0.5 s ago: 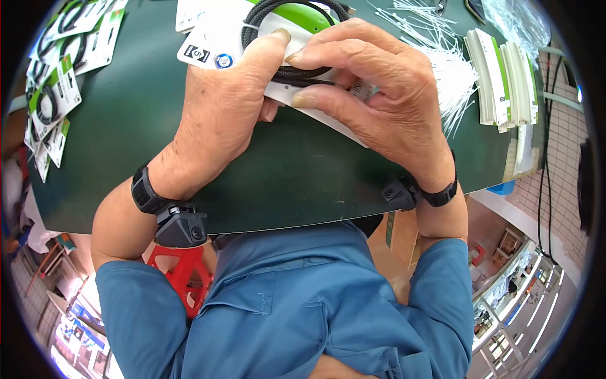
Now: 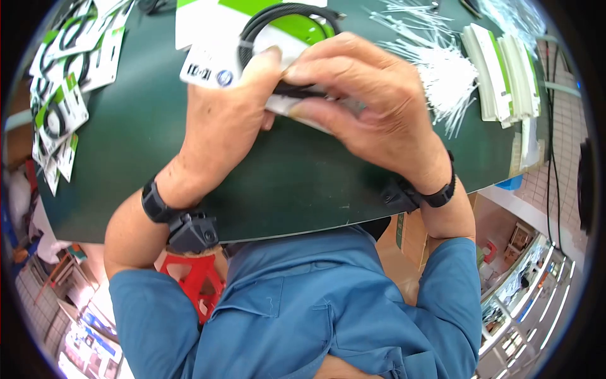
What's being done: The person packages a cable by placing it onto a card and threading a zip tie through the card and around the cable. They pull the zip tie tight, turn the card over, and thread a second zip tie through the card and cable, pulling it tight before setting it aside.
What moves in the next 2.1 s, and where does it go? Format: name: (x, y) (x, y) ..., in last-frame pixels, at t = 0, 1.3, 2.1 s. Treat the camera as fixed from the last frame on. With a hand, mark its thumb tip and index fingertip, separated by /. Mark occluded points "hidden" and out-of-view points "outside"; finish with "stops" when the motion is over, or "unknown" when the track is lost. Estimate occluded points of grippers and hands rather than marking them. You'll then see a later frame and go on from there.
green and white card with coiled black cable: (284, 55) (287, 58) (269, 53)
left hand: (271, 73)/(275, 70) (271, 51)/(260, 31) (242, 94)/(251, 61)
right hand: (303, 103)/(296, 71) (408, 24)/(408, 21) (430, 11)/(437, 9)

